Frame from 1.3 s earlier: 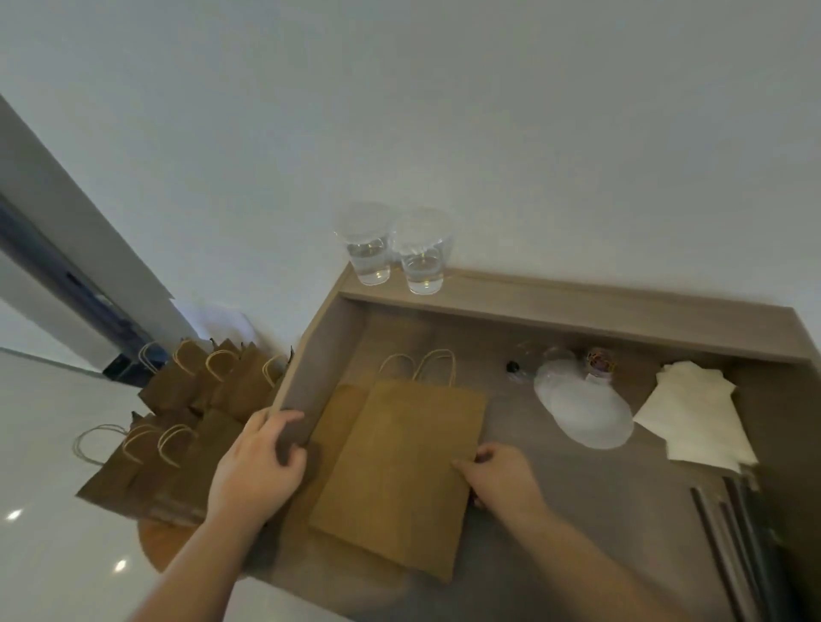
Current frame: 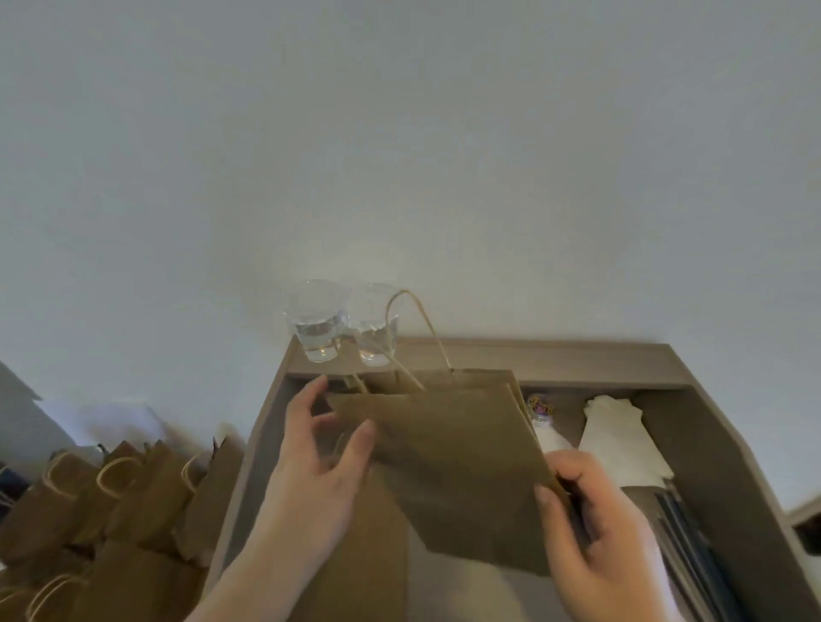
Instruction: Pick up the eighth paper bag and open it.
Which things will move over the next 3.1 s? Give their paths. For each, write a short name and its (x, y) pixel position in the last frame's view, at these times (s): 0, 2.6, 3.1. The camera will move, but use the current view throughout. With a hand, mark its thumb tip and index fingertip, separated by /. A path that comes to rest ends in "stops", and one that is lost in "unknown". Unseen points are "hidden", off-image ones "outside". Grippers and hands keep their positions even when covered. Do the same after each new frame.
brown paper bag: (459, 468) hidden (541, 521)

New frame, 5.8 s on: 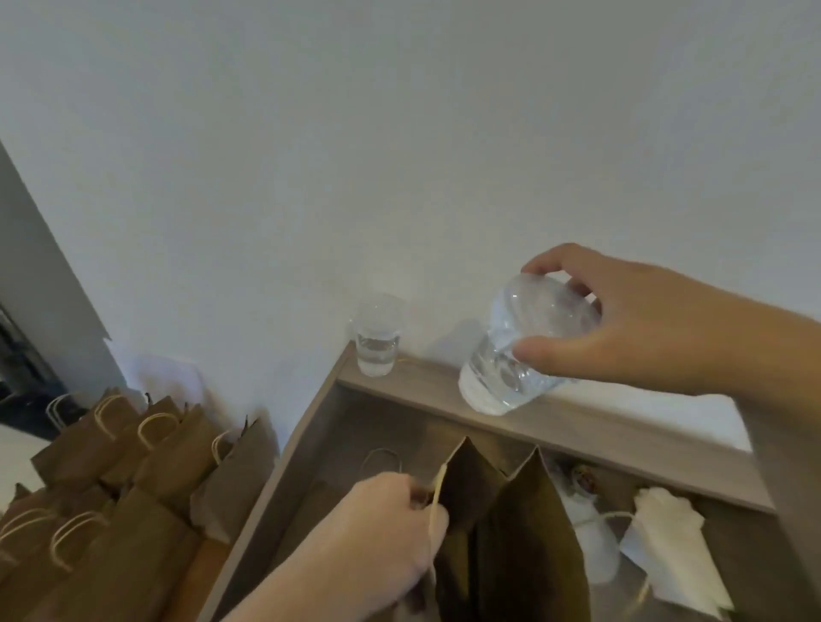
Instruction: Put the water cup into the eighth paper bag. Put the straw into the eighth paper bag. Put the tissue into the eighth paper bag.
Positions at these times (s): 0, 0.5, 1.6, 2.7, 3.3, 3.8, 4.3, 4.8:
brown paper bag: (507, 539) outside outside outside outside outside outside outside
clear lidded water cup: (523, 346) outside outside stops
white paper tissue: (673, 549) (673, 549) (673, 549) (673, 549) (673, 549) (670, 534) (672, 533) outside
left hand: (440, 506)/(434, 531) (581, 593)/(579, 614) (540, 610)/outside outside/(575, 560) outside/(570, 530) outside/(584, 529) outside/(608, 560) outside/(587, 555)
right hand: (498, 352)/(504, 271) outside/(637, 559) outside outside outside/(798, 518) (653, 590)/(652, 528) (650, 564)/(644, 563) outside

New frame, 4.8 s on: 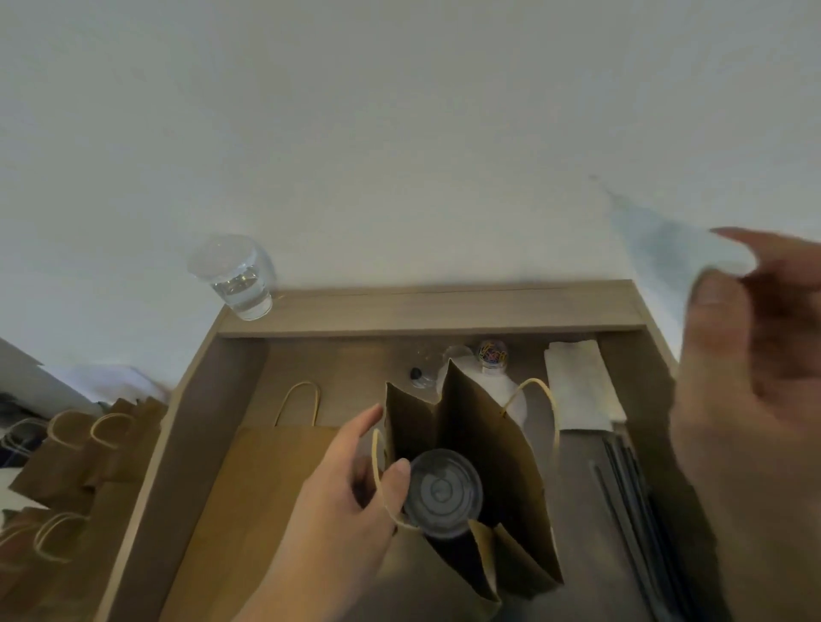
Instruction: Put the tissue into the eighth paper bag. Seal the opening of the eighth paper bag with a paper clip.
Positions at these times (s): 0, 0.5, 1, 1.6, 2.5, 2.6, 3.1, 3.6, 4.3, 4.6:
brown paper bag: (468, 494) (444, 508) (468, 502) (466, 504) (438, 529) (441, 530) (418, 517) (408, 508) stops
white paper tissue: (673, 257) (413, 490) (336, 528) stops
left hand: (406, 465)/(387, 408) (403, 462)/(395, 413) (394, 449)/(416, 424) (399, 563)/(399, 521) (408, 503)/(410, 431) (411, 473)/(410, 451) (372, 462)/(383, 460) (355, 493)/(380, 466) (358, 490)/(383, 456) (353, 497)/(373, 450)
right hand: (713, 285)/(705, 265) (416, 483)/(402, 426) outside (486, 611)/(504, 569) (507, 536)/(520, 438) (514, 504)/(504, 464) (525, 451)/(487, 461) (496, 358)/(490, 356) (500, 353)/(499, 363) (510, 363)/(507, 366)

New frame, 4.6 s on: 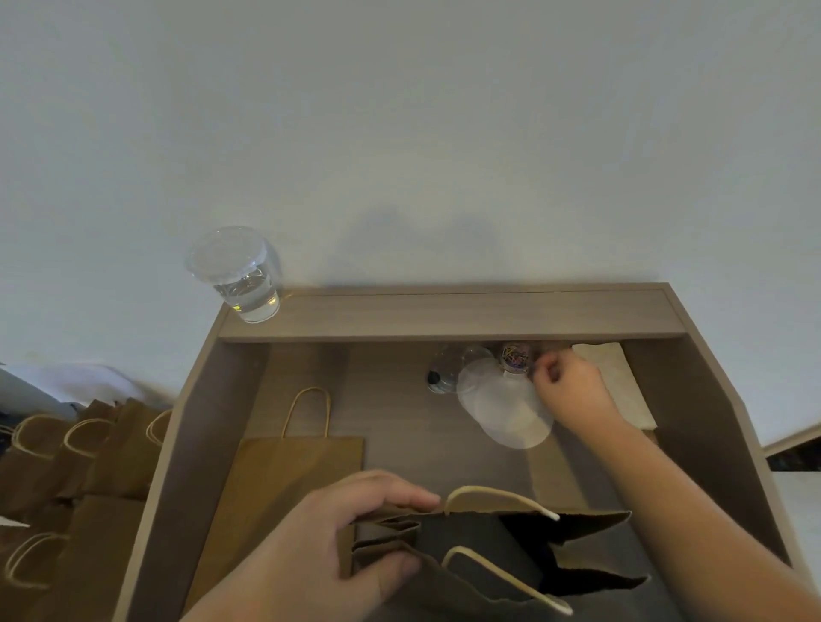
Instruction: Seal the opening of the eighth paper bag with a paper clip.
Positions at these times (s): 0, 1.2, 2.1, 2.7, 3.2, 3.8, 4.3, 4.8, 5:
brown paper bag: (488, 567) (486, 621) (507, 616) outside (488, 616) (473, 587) (486, 581) outside outside
blue paper clip: (539, 368) (492, 443) (508, 495) (496, 538) (490, 529) (488, 528) (486, 527) outside outside
left hand: (419, 550)/(435, 492) (494, 444)/(494, 461) (513, 603)/(474, 514) (502, 552)/(482, 521) (502, 549)/(483, 527) (420, 534)/(435, 502) (414, 515)/(425, 502) outside outside
right hand: (541, 370)/(539, 374) (493, 460)/(489, 438) (499, 500)/(499, 500) (488, 544)/(497, 550) (488, 529)/(489, 534) (584, 481)/(546, 462) (591, 574)/(572, 549) outside outside

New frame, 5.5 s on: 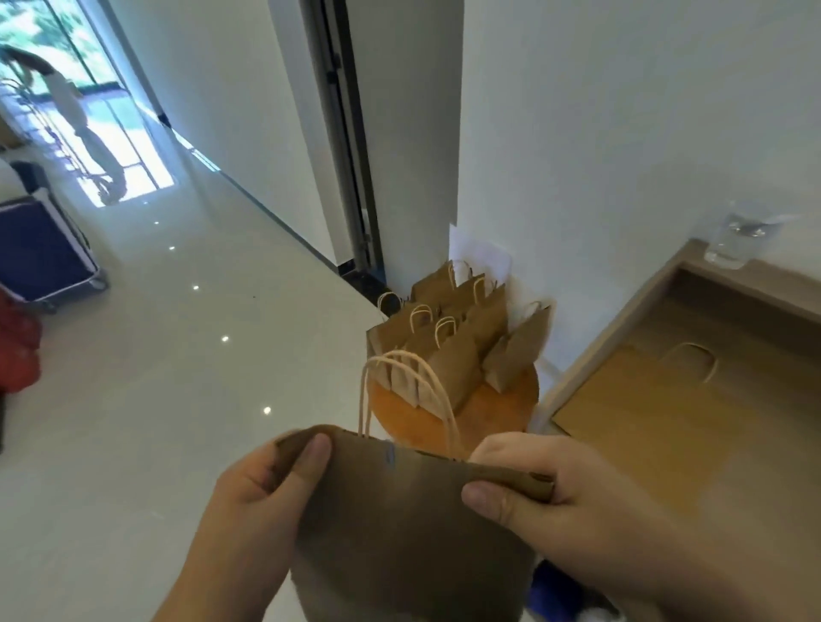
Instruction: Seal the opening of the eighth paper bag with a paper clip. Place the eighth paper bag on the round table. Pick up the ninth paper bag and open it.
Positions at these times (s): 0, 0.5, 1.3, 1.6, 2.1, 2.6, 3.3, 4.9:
brown paper bag: (413, 539) (328, 423) (468, 362) (471, 359) (476, 345) (514, 350) stops
brown paper bag: (654, 430) (654, 430) (654, 430) (654, 430) (654, 430) (654, 430) (677, 437) outside
blue paper clip: (390, 455) (337, 384) hidden hidden hidden hidden hidden hidden
left hand: (329, 443)/(349, 432) (305, 366)/(310, 365) (434, 256)/(442, 254) (440, 257)/(449, 255) (470, 270)/(481, 268) (620, 330)/(645, 312) (662, 357)/(664, 359) (777, 273)/(770, 287)
right hand: (465, 480)/(457, 499) (329, 406)/(330, 402) (467, 350)/(463, 358) (470, 360)/(462, 363) (455, 339)/(468, 350) (695, 415)/(690, 407) (730, 435)/(726, 437) outside

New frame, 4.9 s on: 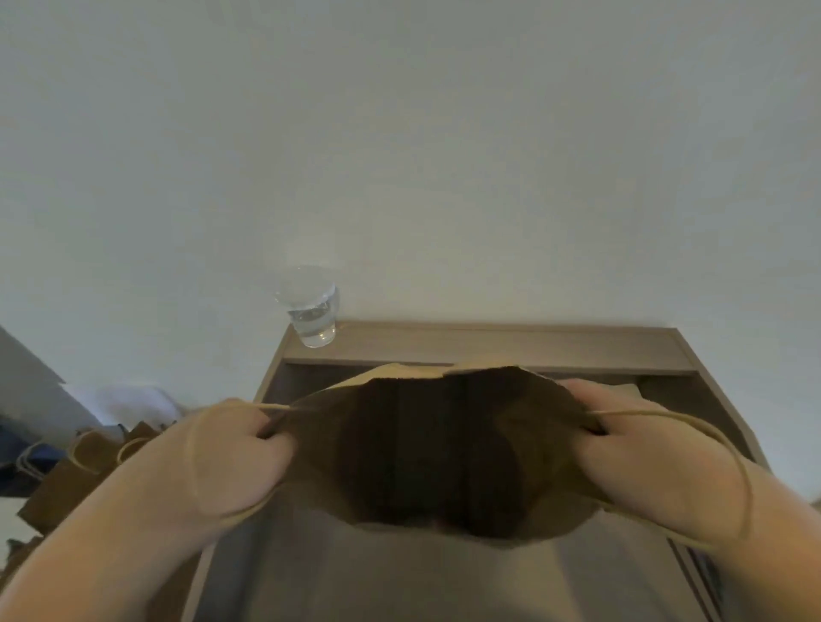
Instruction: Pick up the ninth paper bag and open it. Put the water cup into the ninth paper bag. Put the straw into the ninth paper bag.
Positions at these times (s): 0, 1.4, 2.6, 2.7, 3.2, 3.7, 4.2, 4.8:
brown paper bag: (436, 455) (399, 490) (526, 562) (532, 568) (531, 525) (558, 528) (539, 519) (539, 523)
clear lidded water cup: (310, 308) (333, 296) (548, 502) (536, 503) (530, 509) (524, 513) (519, 517) (519, 517)
wrapped black straw: (704, 594) (704, 594) (704, 594) (704, 594) (704, 594) (704, 594) (704, 594) (705, 462)
left hand: (297, 426)/(289, 460) (355, 432)/(368, 409) (470, 468)/(478, 446) (478, 471)/(484, 447) (468, 474)/(487, 446) (469, 474)/(494, 443) (481, 464)/(488, 415) (489, 460)/(495, 424)
right hand: (540, 431)/(517, 400) (285, 282)/(327, 220) (557, 572)/(519, 441) (545, 566)/(519, 447) (489, 540)/(480, 484) (511, 533)/(488, 479) (689, 472)/(687, 485) (681, 490)/(698, 490)

